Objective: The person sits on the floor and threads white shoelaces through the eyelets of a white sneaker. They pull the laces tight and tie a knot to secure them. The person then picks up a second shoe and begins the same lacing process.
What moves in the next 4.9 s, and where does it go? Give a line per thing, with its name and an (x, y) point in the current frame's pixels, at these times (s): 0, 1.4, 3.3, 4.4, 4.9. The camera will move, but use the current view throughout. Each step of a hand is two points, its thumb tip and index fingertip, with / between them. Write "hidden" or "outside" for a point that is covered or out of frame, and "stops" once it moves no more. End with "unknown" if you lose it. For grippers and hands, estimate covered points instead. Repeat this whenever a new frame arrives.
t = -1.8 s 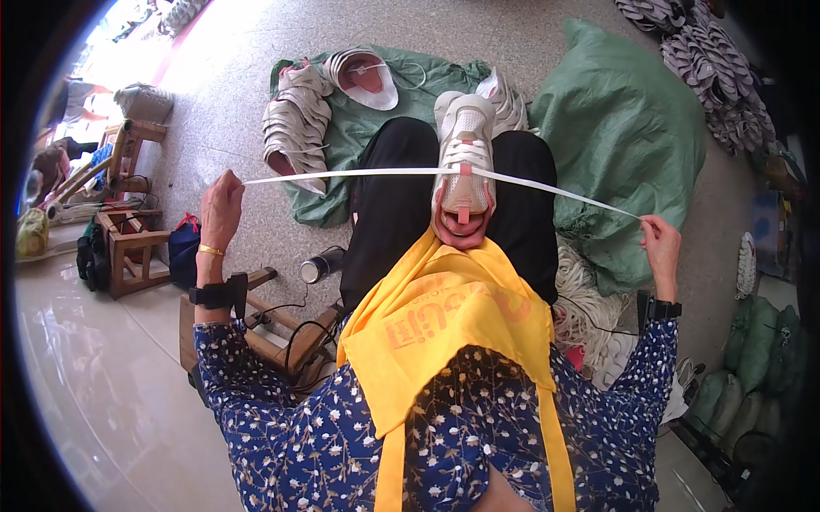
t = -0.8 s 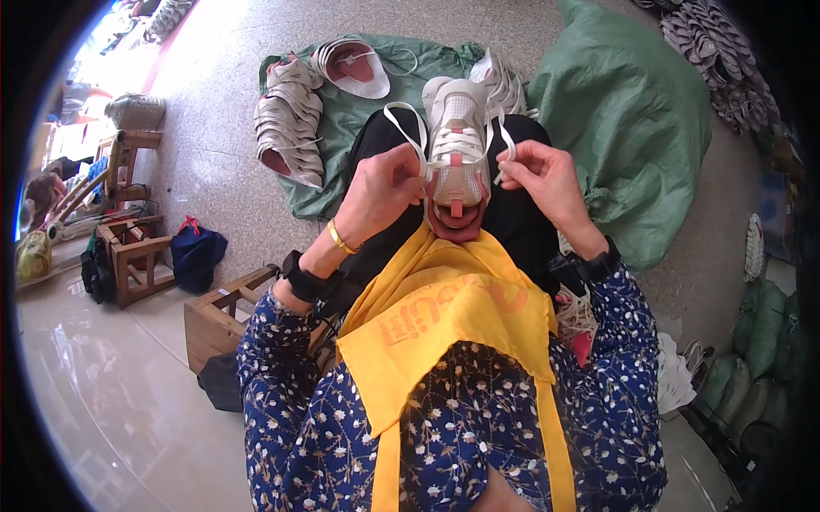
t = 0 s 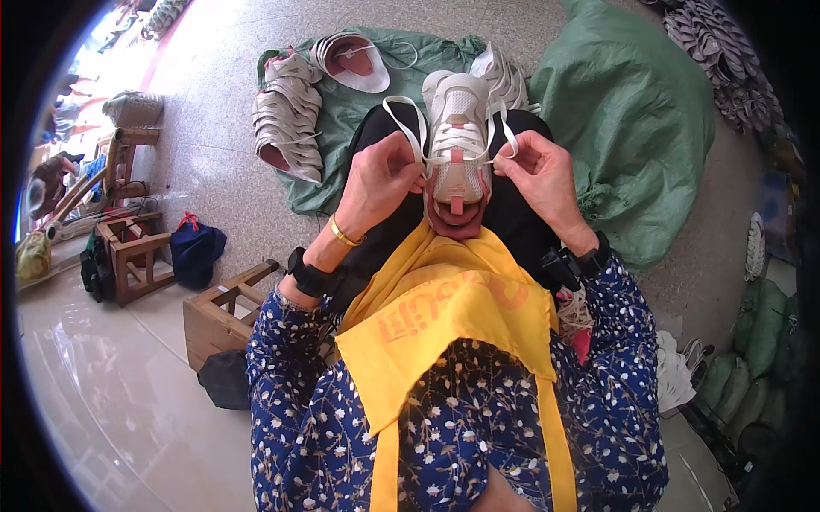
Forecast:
white sneaker upper with pink trim: (459, 156) (461, 152) (455, 132) (462, 127) (465, 128)
white shoelace: (457, 146) (458, 136) (453, 127) (463, 128) (464, 126)
left hand: (418, 166)/(409, 168) (421, 154)/(418, 155) (429, 150)/(416, 144) (441, 169)/(436, 149) (445, 162)/(440, 144)

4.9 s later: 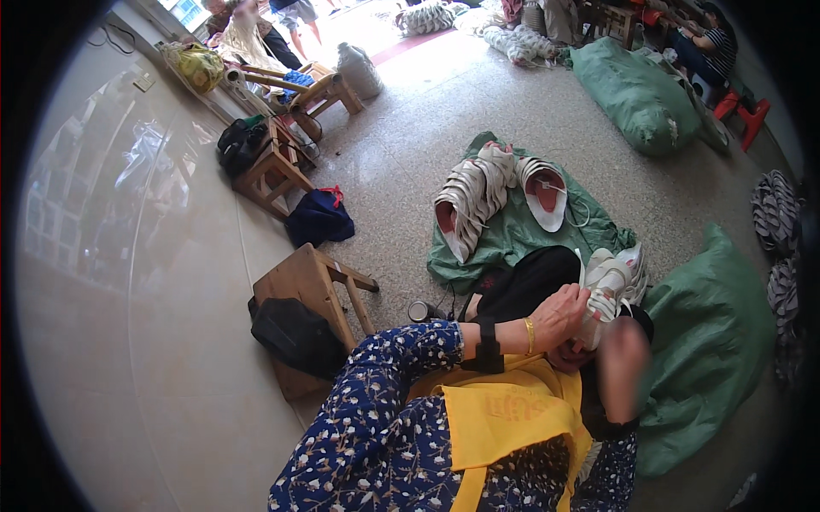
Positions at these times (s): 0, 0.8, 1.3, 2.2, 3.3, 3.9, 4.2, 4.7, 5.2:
white sneaker upper with pink trim: (602, 301) (595, 307) (606, 294) (600, 307) (605, 316) (595, 314) stops
white shoelace: (602, 300) (600, 299) (604, 296) (599, 306) (608, 314) (593, 316) stops
left hand: (576, 316)/(580, 302) (575, 306)/(574, 297) (577, 308)/(576, 297) (573, 300)/(576, 295) (590, 307)/(583, 312) (527, 263)/(517, 257) (567, 298)/(572, 291) (573, 293)/(578, 288) (583, 298)/(572, 301)
right hand: (614, 335)/(619, 332) (607, 328)/(608, 322) (588, 312)/(590, 311) (603, 331)/(605, 334) (655, 315)/(648, 324) (636, 383)/(634, 385) (611, 337)/(617, 330) (607, 346)/(612, 343) (600, 350)/(600, 354)

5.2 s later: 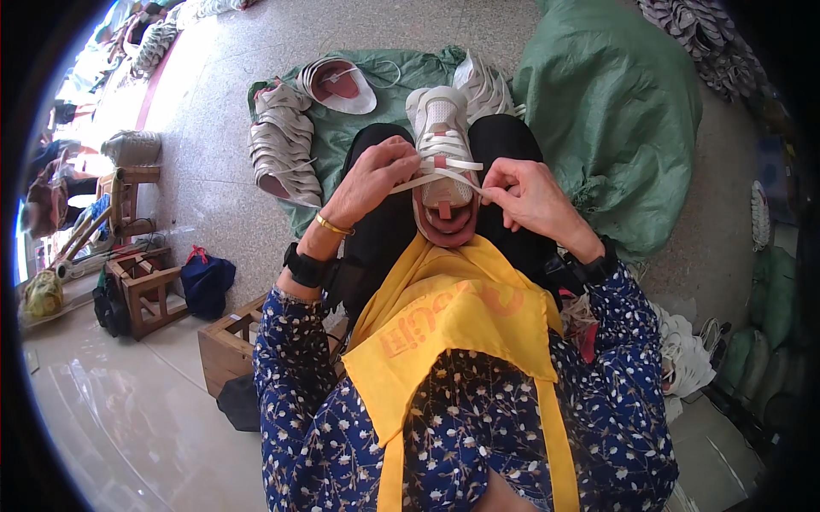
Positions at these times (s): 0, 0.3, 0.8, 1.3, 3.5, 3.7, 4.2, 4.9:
left hand: (417, 158)/(411, 169) (409, 153)/(404, 167) (402, 152)/(394, 164) (401, 190)/(394, 179) (306, 101)/(302, 112) (396, 182)/(390, 191) (406, 192)/(398, 193) (405, 183)/(399, 183)
right hand: (485, 191)/(489, 194) (490, 186)/(491, 182) (490, 179)/(484, 170) (491, 178)/(486, 171) (551, 120)/(548, 126) (504, 170)/(498, 170) (487, 168)/(487, 167) (473, 173)/(480, 167)

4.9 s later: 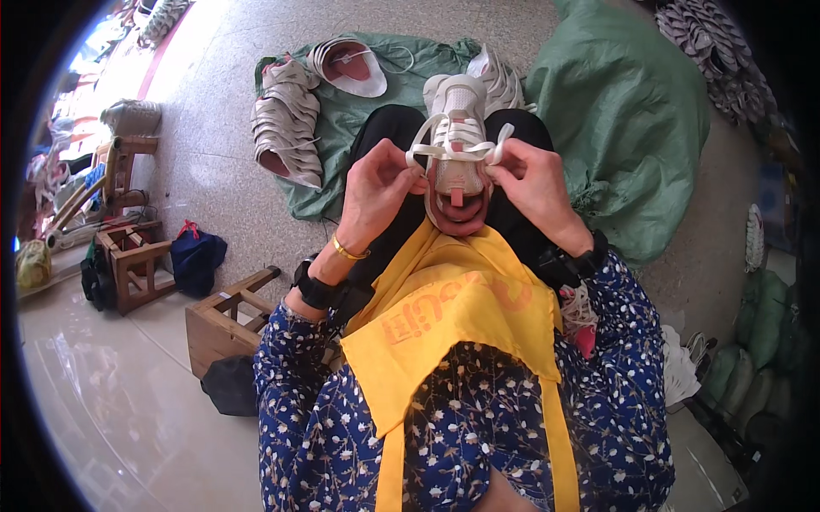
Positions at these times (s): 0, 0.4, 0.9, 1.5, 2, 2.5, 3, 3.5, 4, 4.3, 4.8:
white sneaker upper with pink trim: (457, 151) (452, 153) (446, 152) (461, 140) (474, 145) (470, 139) (453, 137) (447, 120) (442, 122) (454, 145) (461, 147)
white shoelace: (457, 147) (458, 146) (461, 145) (467, 146) (470, 145) (460, 139) (463, 132) (452, 120) (445, 119) (462, 145) (463, 148)
left hand: (417, 167)/(411, 166) (421, 166)/(414, 165) (425, 161)/(417, 162) (428, 163)/(419, 167) (439, 165)/(430, 169) (434, 171)/(426, 168) (448, 170)/(440, 156) (444, 170)/(438, 154) (428, 167)/(428, 158) (436, 174)/(429, 166) (439, 170)/(426, 168)
right hand: (488, 164)/(495, 159) (509, 173)/(515, 175) (507, 175)/(511, 163) (503, 175)/(508, 171) (498, 174)/(504, 168) (483, 176)/(483, 166) (497, 164)/(497, 162) (461, 173)/(458, 166) (450, 164)/(448, 159) (498, 199)/(504, 200) (487, 247)/(492, 241)

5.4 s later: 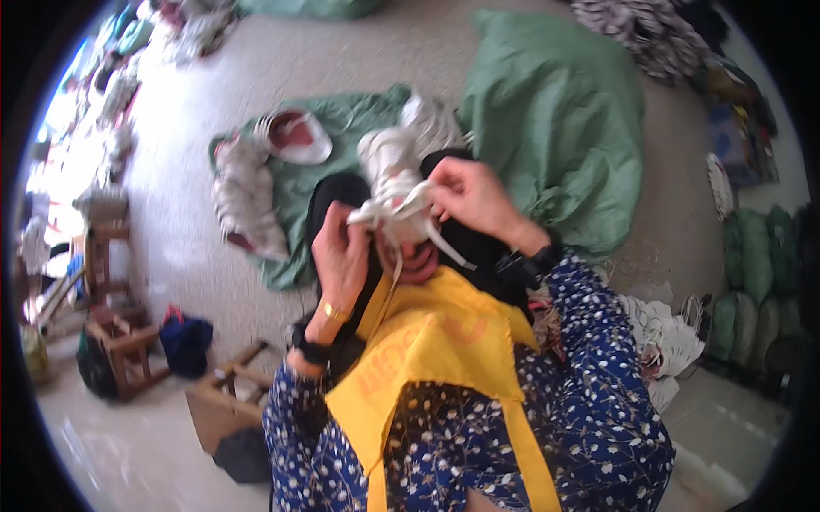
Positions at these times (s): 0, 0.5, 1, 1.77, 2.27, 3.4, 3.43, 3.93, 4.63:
white shoelace: (398, 209) (397, 203) (395, 201) (389, 205) (384, 211) (370, 218) (373, 212) (368, 224) (385, 212)
large green woven sack: (555, 128) (555, 128) (555, 128) (555, 128) (551, 144) (549, 140) (555, 141) (550, 132) (562, 125)
left hand: (358, 213)/(358, 221) (342, 209)/(349, 218) (345, 211)/(346, 217) (321, 199)/(325, 198) (316, 205)/(319, 202) (310, 197)/(313, 209) (312, 195)/(315, 207) (310, 197)/(315, 211) (321, 168)/(324, 183)
right hand: (426, 189)/(429, 190) (430, 190)/(432, 190) (441, 183)/(443, 163) (490, 209)/(495, 200) (489, 220)/(491, 219) (505, 225)/(522, 215) (511, 224)/(529, 216) (550, 194)/(548, 198) (510, 200)/(515, 191)

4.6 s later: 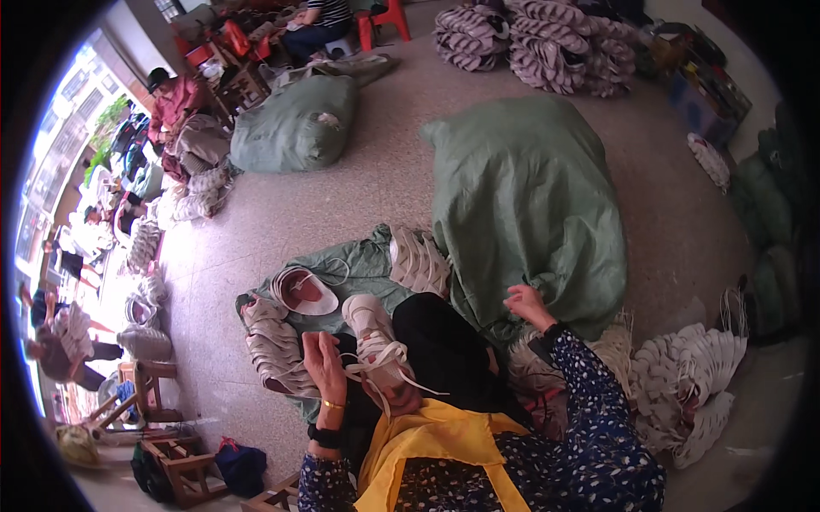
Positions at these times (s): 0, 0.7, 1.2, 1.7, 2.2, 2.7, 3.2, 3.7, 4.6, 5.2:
white sneaker upper with pink trim: (381, 352) (381, 352) (381, 352) (375, 342) (375, 341) (378, 342) (378, 344) (379, 344) (379, 342) (315, 369)
white shoelace: (381, 356) (379, 357) (371, 371) (373, 372) (378, 368) (384, 354) (381, 351) (379, 348) (368, 332) hidden
unlaced white sneaker uppers: hidden hidden hidden hidden hidden hidden hidden (387, 392) (387, 392) (370, 356)
left hand: (321, 332)/(328, 342) (327, 331)/(334, 342) (328, 342)/(335, 354) (337, 342)/(339, 357) (346, 341)/(347, 349) (353, 322)/(349, 332) (336, 320)/(341, 327) (341, 364)/(334, 364) (408, 399)/(396, 383) (334, 401)/(307, 391)
right hand: (504, 302)/(508, 290) (489, 299)/(500, 281) (515, 224)/(547, 207) (505, 187)/(513, 195) (467, 256)/(480, 230) (362, 244)/(361, 227) (408, 341)/(397, 322) (410, 366)/(400, 327) (400, 331)/(390, 305) (421, 378)/(403, 367)

